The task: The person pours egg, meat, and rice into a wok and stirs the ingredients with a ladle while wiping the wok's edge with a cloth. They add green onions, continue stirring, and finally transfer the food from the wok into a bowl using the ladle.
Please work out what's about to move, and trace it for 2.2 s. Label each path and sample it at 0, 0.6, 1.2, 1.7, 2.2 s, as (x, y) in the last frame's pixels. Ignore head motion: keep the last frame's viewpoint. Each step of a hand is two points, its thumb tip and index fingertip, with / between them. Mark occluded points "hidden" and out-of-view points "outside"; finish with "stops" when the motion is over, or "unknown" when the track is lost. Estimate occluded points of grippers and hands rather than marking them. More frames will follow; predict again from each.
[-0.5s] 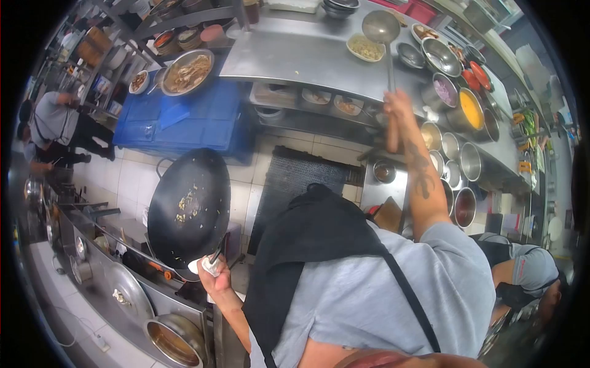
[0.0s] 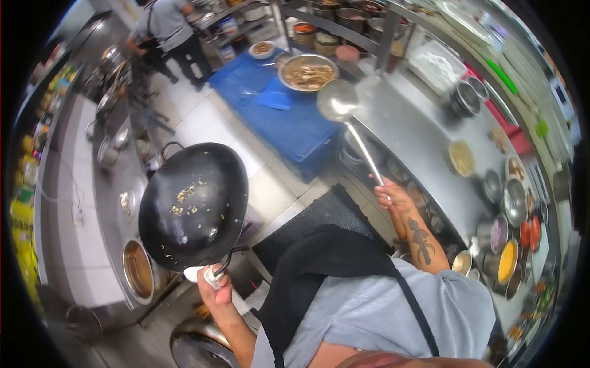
large black wok: (194, 206) (195, 358) outside outside outside
long steel ladle with wooden handle: (363, 150) (234, 230) (203, 363) (195, 350) outside
small white cloth: (205, 275) outside outside outside outside
left hand: (205, 267)/(208, 267) outside outside outside outside
right hand: (379, 189)/(372, 177) (276, 231)/(259, 231) (227, 337)/(223, 334) (213, 326)/(210, 326) outside

